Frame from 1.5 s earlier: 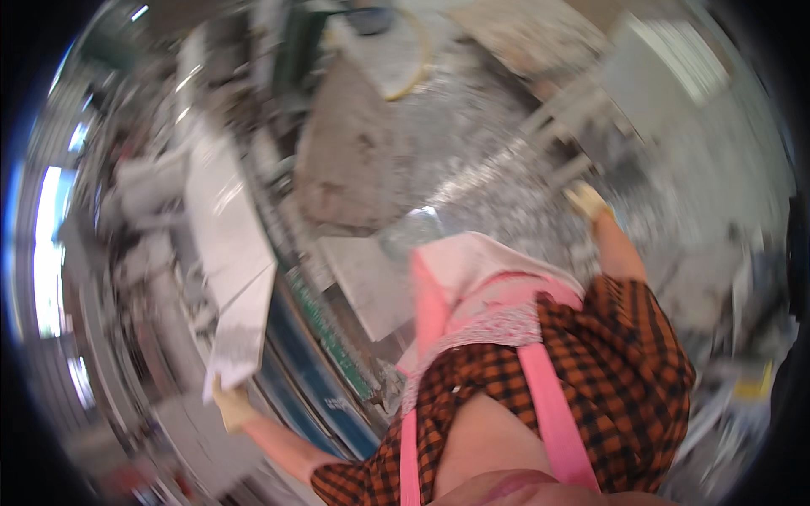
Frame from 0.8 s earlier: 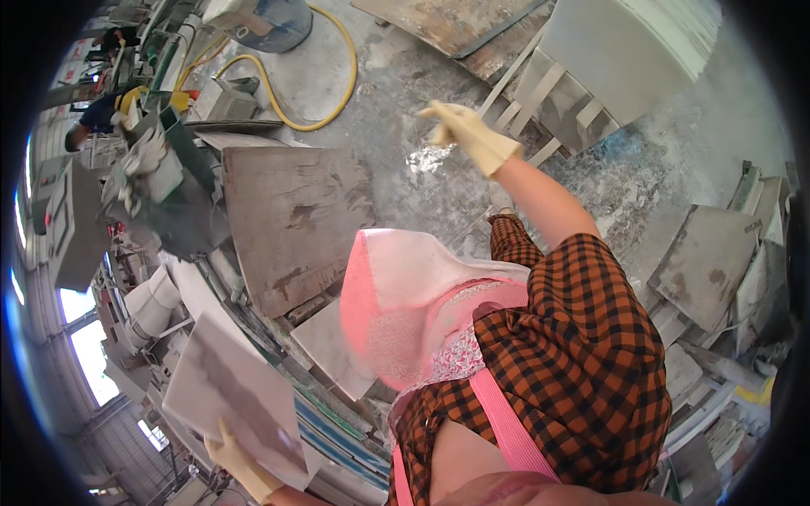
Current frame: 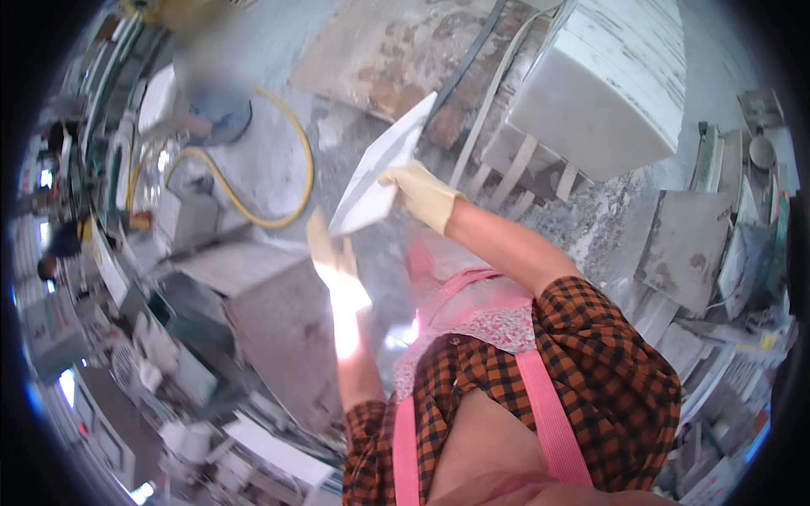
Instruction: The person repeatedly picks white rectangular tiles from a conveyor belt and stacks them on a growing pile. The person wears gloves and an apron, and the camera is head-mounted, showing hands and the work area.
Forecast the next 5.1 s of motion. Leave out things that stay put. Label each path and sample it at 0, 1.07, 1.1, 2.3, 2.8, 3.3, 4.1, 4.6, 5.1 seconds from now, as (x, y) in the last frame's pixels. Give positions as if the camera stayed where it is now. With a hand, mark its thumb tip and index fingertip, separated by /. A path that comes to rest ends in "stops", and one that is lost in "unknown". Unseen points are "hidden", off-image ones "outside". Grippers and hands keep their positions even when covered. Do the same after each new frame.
white marble tile with a broad grey vein: (380, 164) outside outside outside outside outside outside stops
left hand: (344, 230)/(321, 216) outside outside outside/(526, 1) outside outside outside outside outside
right hand: (379, 182)/(370, 179) outside outside outside outside outside outside outside outside

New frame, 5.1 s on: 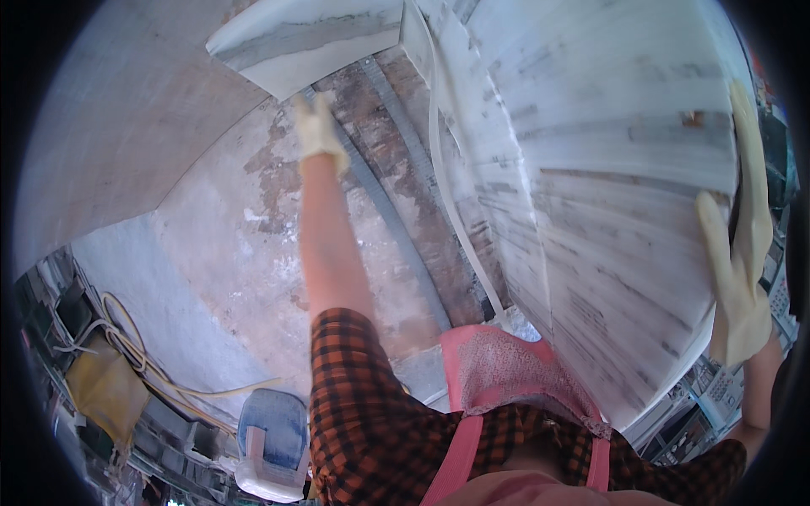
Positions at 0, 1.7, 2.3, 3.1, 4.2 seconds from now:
long thin white strip: (453, 215) (500, 243) (495, 230) (522, 273) (509, 284)
left hand: (324, 90)/(307, 92) (528, 296)/(498, 269) (523, 282)/(518, 264) (547, 330)/(550, 311) (550, 330)/(549, 324)
right hand: (708, 198)/(726, 105) (617, 374)/(626, 355) (590, 402)/(592, 381) (556, 355)/(558, 347) (596, 384)/(612, 370)

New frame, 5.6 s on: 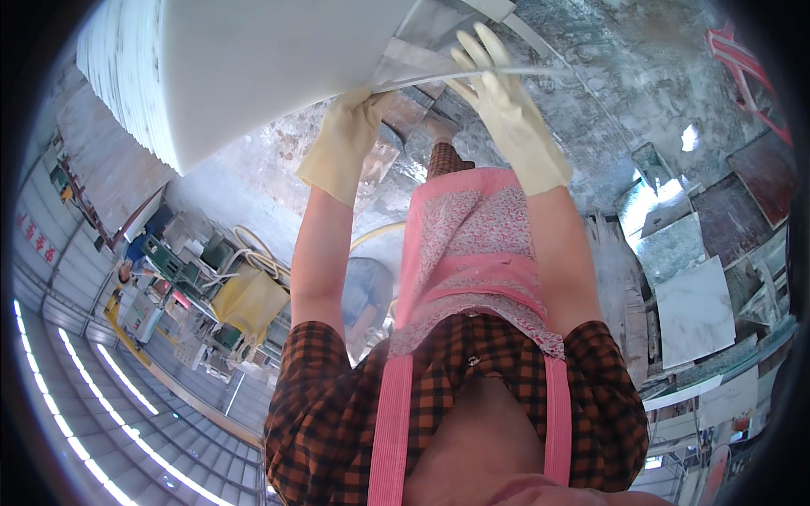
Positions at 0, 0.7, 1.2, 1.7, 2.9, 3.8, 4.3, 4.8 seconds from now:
long thin white strip: (373, 90) (382, 89) (385, 83) (400, 67) (387, 75) (400, 66) (397, 74) (389, 91)
left hand: (363, 84)/(372, 71) (372, 86)/(380, 68) (371, 86)/(379, 70) (390, 82)/(398, 71) (361, 69)/(371, 65) (375, 66)/(369, 58) stops
right hand: (490, 71)/(469, 52) (443, 9)/(441, 27) outside outside outside (447, 7)/outside (435, 26)/outside (441, 80)/(473, 38)

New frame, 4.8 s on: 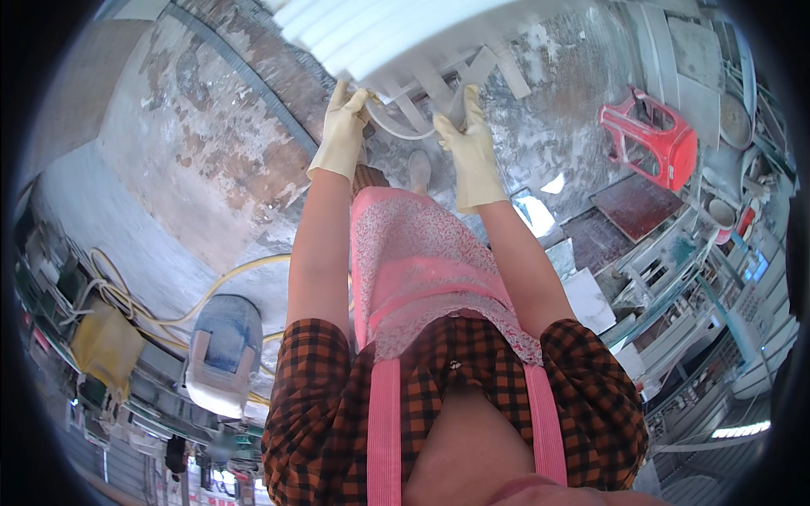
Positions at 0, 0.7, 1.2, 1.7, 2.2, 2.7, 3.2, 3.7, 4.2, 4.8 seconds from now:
long thin white strip: (372, 111) (377, 110) (382, 113) (404, 130) (383, 93) (376, 77) (387, 123) (379, 123) (371, 83) (352, 67)
left hand: (364, 88)/(358, 72) (369, 90)/(356, 73) (372, 92)/(362, 77) (378, 97)/(363, 73) (373, 94)/(369, 82) (381, 96)/(369, 80) (369, 96)/(365, 90) (368, 102)/(367, 101) (386, 102)/(382, 91) (366, 115)/(368, 106)
right hand: (437, 119)/(469, 93) (453, 109)/(475, 94) (467, 93)/(464, 95) (474, 91)/(469, 91) (481, 97)/(475, 93) (480, 96)/(475, 94) (476, 81)/(463, 85) (470, 76)/(458, 78) (539, 157)/(535, 152) (538, 201)/(533, 201)

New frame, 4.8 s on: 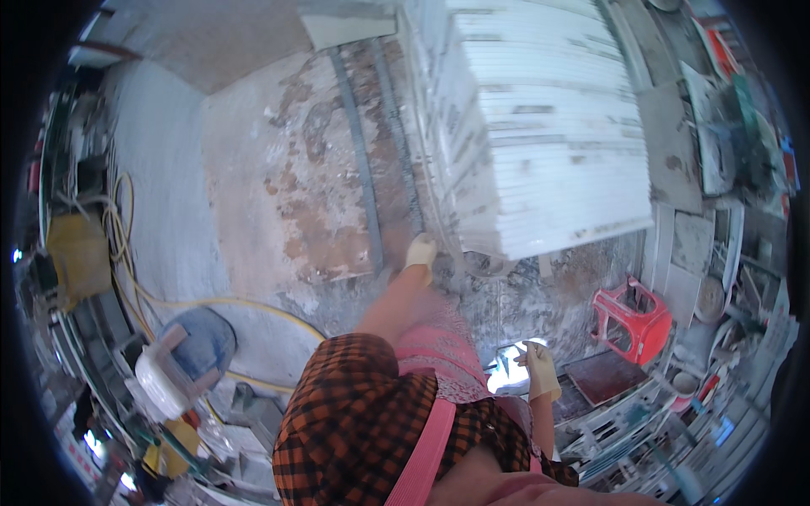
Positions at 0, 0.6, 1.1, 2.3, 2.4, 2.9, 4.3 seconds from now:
left hand: (433, 242)/(435, 236) (413, 226)/(415, 212) (552, 273)/(548, 266) (583, 462)/(586, 459) (577, 462)/(582, 457) (577, 470)/(575, 465) outside
right hand: (529, 344)/(524, 344) (510, 378)/(508, 376) (499, 415)/(492, 411) (476, 376)/(470, 367) (496, 351)/(489, 340) (538, 362)/(536, 349) (530, 373)/(532, 363)

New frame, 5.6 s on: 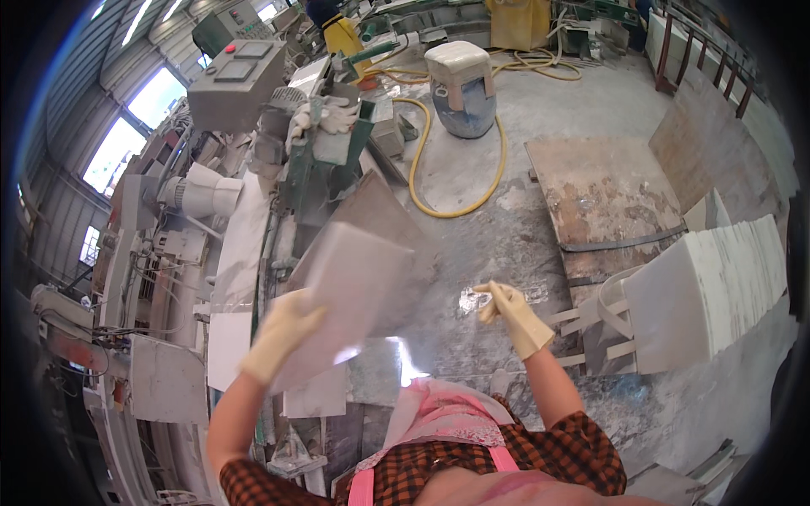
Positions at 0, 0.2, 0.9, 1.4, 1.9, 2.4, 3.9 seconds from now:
plain white marble tile: (339, 301) (504, 254) (548, 214) (556, 185) (589, 176) (616, 184) (693, 233)
left hand: (323, 312)/(319, 299) (476, 277)/(476, 270) (534, 203)/(537, 194) (559, 187)/(568, 201) (589, 173)/(595, 186) (616, 183)/(617, 194) (700, 238)/(698, 243)
right hand: (492, 285)/(479, 290) (516, 274)/(507, 272) (567, 232)/(564, 229) (570, 197)/(566, 197) (596, 186)/(586, 197) (743, 238)/(757, 242) (745, 244)/(754, 247)

